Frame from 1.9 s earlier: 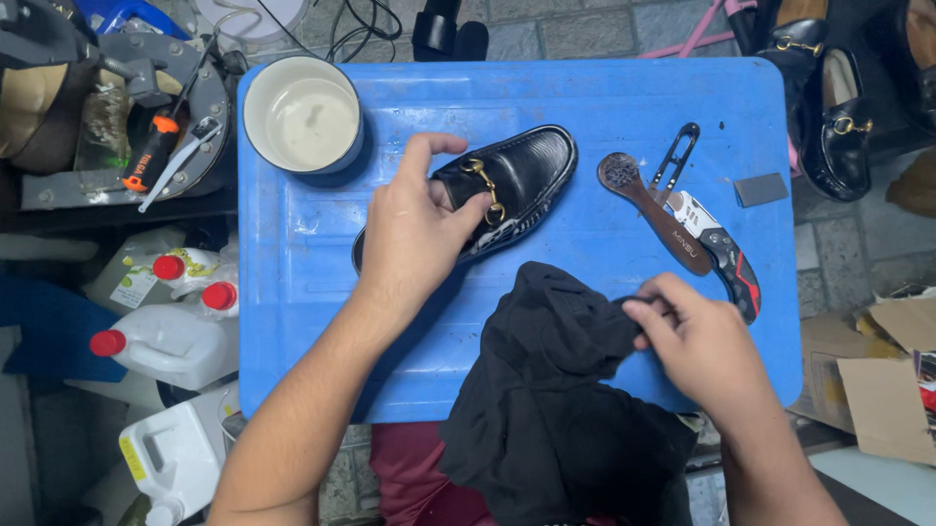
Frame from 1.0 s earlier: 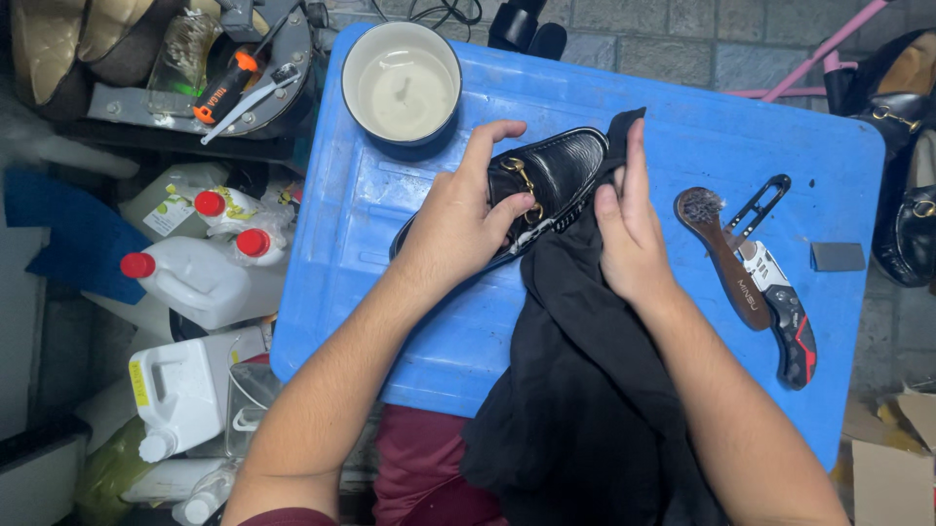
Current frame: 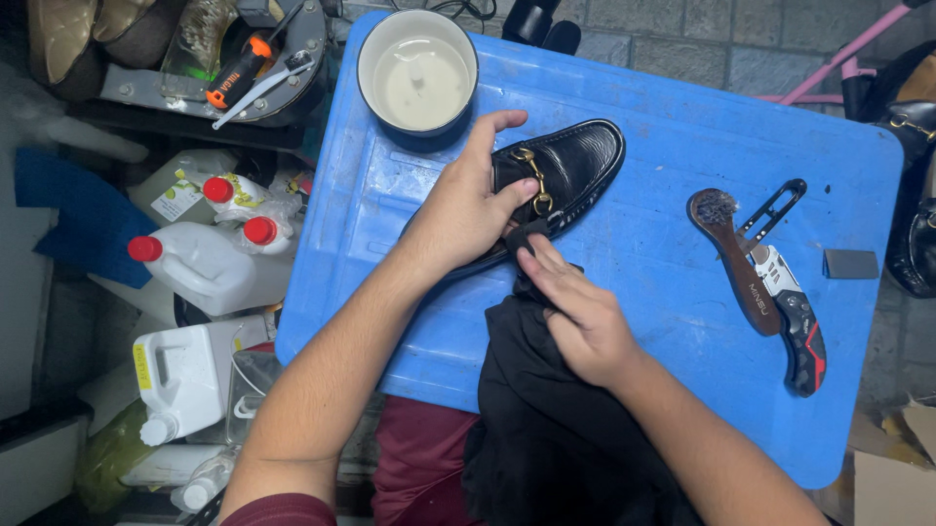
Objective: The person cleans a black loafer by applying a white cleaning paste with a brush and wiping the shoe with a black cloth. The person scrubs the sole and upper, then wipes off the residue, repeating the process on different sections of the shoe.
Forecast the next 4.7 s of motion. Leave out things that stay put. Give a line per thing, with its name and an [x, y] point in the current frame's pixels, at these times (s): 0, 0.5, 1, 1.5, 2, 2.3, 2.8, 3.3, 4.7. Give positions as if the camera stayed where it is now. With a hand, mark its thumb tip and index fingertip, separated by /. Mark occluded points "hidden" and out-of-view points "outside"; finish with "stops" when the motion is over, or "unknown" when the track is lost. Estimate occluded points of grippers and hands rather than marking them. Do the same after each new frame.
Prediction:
black leather loafer with gold buckle: [529, 190] [545, 214] [554, 209] [580, 189] [562, 190] [559, 179] [562, 175] [567, 163] [566, 173]
black cloth: [563, 409] [588, 384] [594, 380] [610, 367] [590, 374] [578, 389] [589, 385] [581, 400] [573, 427]
left hand: [531, 186]/[518, 116] [544, 165]/[534, 122] [534, 156]/[549, 126] [540, 153]/[544, 106] [533, 154]/[541, 112] [529, 153]/[532, 106] [545, 163]/[533, 102] [541, 159]/[538, 107] [529, 153]/[521, 113]
right hand: [561, 311]/[539, 255] [637, 244]/[625, 174] [629, 232]/[651, 184] [786, 224]/[771, 182] [603, 211]/[612, 173] [560, 253]/[567, 175] [604, 209]/[606, 149] [552, 260]/[548, 210] [547, 327]/[516, 286]

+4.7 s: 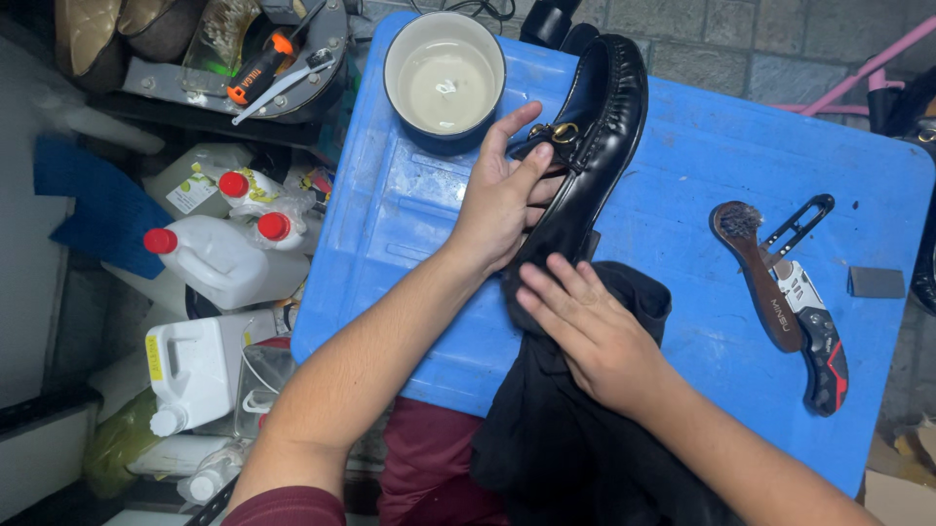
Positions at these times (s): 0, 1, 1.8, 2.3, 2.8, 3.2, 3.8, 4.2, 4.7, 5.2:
black leather loafer with gold buckle: [585, 168] [560, 210] [568, 214] [566, 218] [569, 215] [570, 214] [577, 210] [575, 206] [569, 204] [564, 187]
black cloth: [585, 424] [593, 379] [591, 387] [591, 394] [589, 396] [585, 402] [599, 370] [604, 365] [589, 379] [574, 398]
left hand: [549, 147]/[541, 106] [555, 179]/[574, 139] [563, 183]/[572, 176] [568, 193]/[563, 185] [571, 193]/[575, 170] [571, 194]/[577, 169] [576, 265]/[592, 163] [573, 258]/[594, 156] [559, 172]/[584, 124] [507, 127]/[560, 104]
right hand: [560, 323]/[531, 280] [622, 217]/[623, 199] [614, 228]/[617, 211] [583, 238]/[584, 217] [583, 244]/[589, 226] [572, 260]/[570, 244] [668, 162]/[669, 144] [667, 164]/[665, 148] [612, 212]/[611, 196] [566, 237]/[560, 213]

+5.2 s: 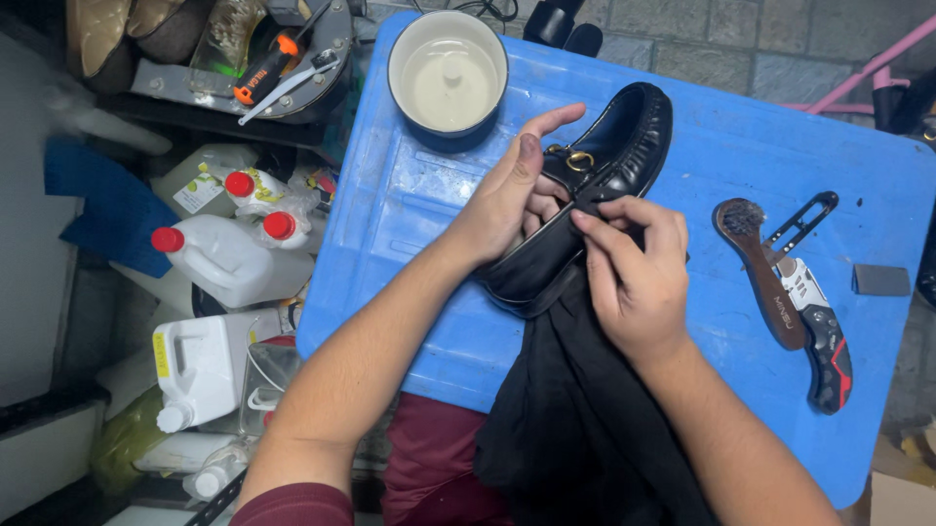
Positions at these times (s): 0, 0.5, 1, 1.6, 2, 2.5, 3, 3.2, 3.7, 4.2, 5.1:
black leather loafer with gold buckle: [576, 197] [573, 201] [568, 199] [565, 194] [564, 192] [573, 195] [562, 221] [580, 229] [588, 203] [585, 207] [580, 204]
black cloth: [585, 409] [563, 409] [582, 407] [571, 424] [571, 425] [582, 424] [597, 389] [597, 392] [592, 395] [593, 385] [593, 380]
wooden-handled shoe brush: [759, 273] [759, 273] [759, 273] [759, 273] [759, 273] [759, 273] [759, 273] [759, 273] [759, 273] [759, 273] [740, 261]
left hand: [522, 138]/[572, 114] [501, 154]/[574, 114] [486, 137]/[566, 116] [485, 134]/[561, 115] [488, 134]/[560, 113] [472, 145]/[567, 112] [501, 175]/[572, 135] [539, 236]/[584, 142] [590, 275]/[603, 132] [506, 303]/[453, 186] [493, 264]/[454, 137]
right hand: [578, 247]/[573, 224] [590, 240]/[584, 224] [576, 267]/[577, 254] [530, 316]/[529, 300] [525, 317]/[520, 300] [526, 308]/[526, 295] [658, 203]/[664, 195] [685, 201]/[693, 192] [641, 247]/[647, 243] [671, 217]/[693, 193] [714, 270]/[744, 241]

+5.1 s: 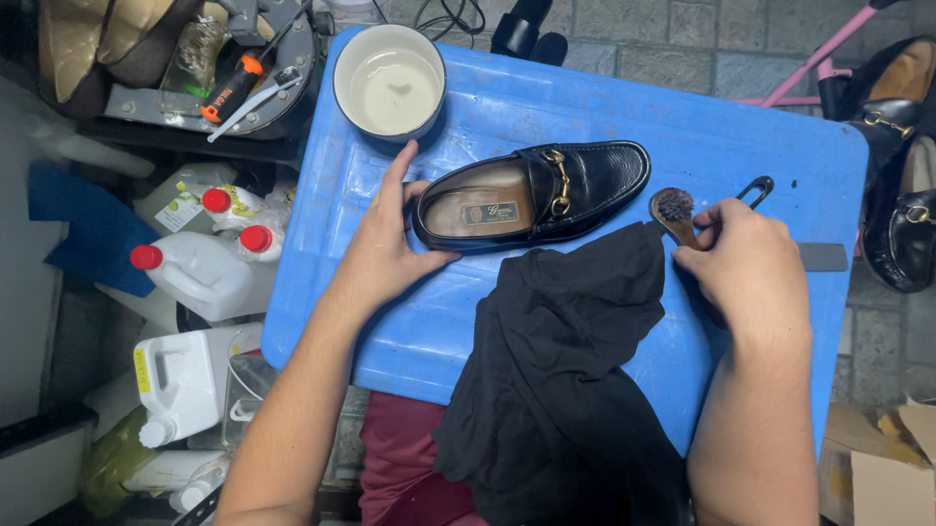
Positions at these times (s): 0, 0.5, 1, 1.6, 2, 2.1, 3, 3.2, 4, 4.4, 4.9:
black leather loafer with gold buckle: [531, 196] [526, 198] [526, 198] [526, 198] [519, 200] [522, 189] [577, 255] [540, 236] [493, 232] [481, 237] [504, 237]
black cloth: [556, 373] [556, 373] [567, 380] [500, 369] [516, 368] [516, 363] [509, 333] [524, 333] stops
wooden-handled shoe brush: [687, 241] [694, 189] stops
left hand: [457, 261]/[406, 139] [437, 290]/[390, 254] [482, 393]/[472, 376] [342, 325]/[344, 265] [462, 328]/[497, 306] [487, 338]/[515, 292] [498, 194]/[526, 170] [452, 220]/[465, 191] [455, 304]/[407, 226] [461, 332]/[426, 216] [450, 281]/[464, 202]
right hand: [679, 253]/[707, 223] [583, 389]/[617, 303] [568, 355]/[556, 293] [663, 268]/[651, 236] [548, 247]/[529, 177] [553, 234]/[548, 169] [608, 295]/[573, 222] [569, 271]/[540, 214] [785, 281]/[793, 273] [771, 340]/[826, 318] [804, 315]/[834, 301]

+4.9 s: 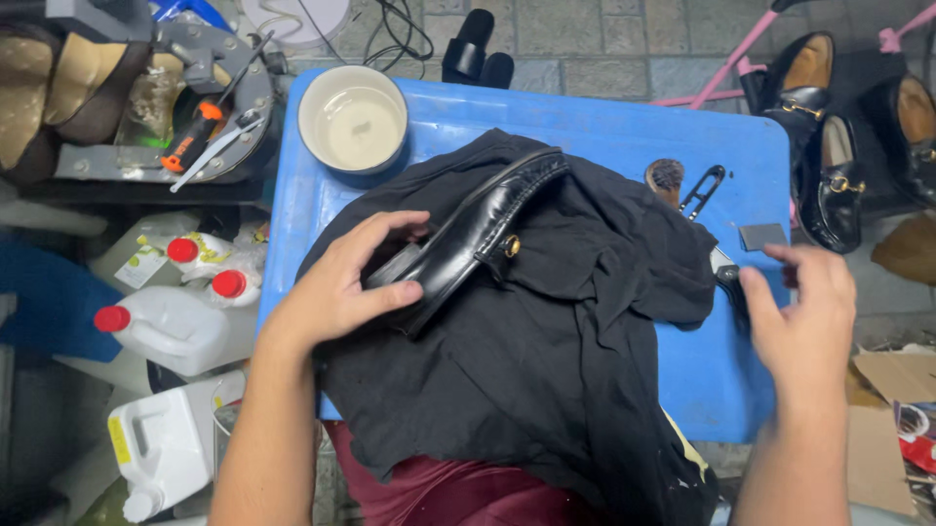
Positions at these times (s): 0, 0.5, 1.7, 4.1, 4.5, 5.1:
black leather loafer with gold buckle: [468, 241] [448, 238] [440, 255] [393, 275] [393, 275] [403, 260]
wooden-handled shoe brush: [665, 181] [631, 179] [292, 114] [259, 147] [246, 123] [273, 110]
left hand: [422, 294]/[423, 217] [403, 201]/[429, 192] [409, 197]/[411, 232] outside [249, 309]/[290, 321] [388, 238]/[389, 237]
right hand: [743, 272]/[765, 256] [655, 198]/[695, 203] [405, 127]/[392, 92] [407, 138]/[382, 113] [402, 130]/[378, 103] [386, 145]/[359, 112]

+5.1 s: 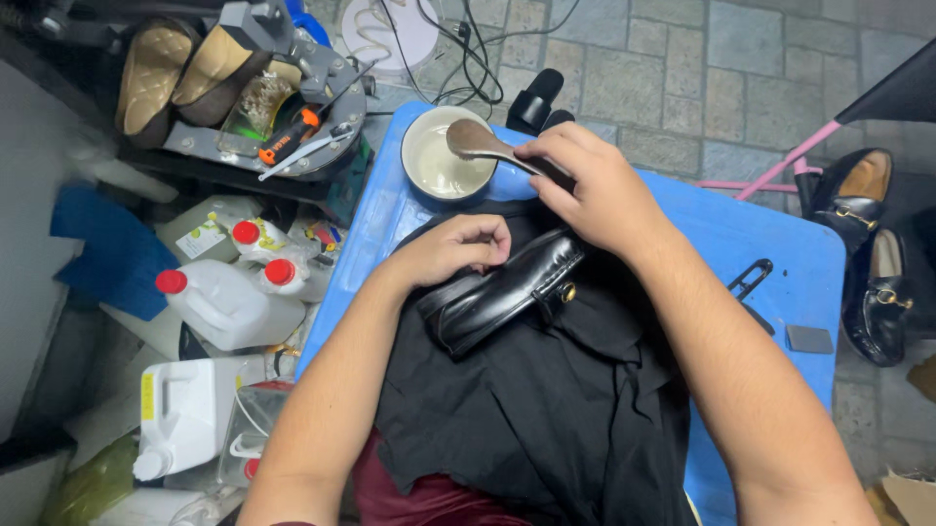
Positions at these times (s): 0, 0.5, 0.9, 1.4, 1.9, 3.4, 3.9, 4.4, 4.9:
black leather loafer with gold buckle: [512, 289] [533, 279] [534, 288] [554, 280] [547, 282] [557, 280] [564, 278] [565, 244] [554, 242]
wooden-handled shoe brush: [507, 152] [619, 144] [644, 267] [686, 262] [601, 315] [687, 256] [648, 271] [604, 296] [615, 269]
left hand: [500, 266]/[497, 265] [494, 280]/[487, 272] [487, 283]/[488, 272] [494, 286]/[495, 273] [494, 284]/[493, 273] [495, 284]/[496, 278] [500, 283]/[505, 273] [532, 298]/[509, 256] [499, 299]/[508, 258]
right hand: [535, 189]/[523, 156] [640, 191]/[644, 143] [658, 301]/[666, 267] [685, 295]/[698, 267] [623, 340]/[622, 315] [684, 294]/[699, 269] [652, 303]/[665, 281] [620, 326]/[624, 300] [620, 301]/[625, 278]

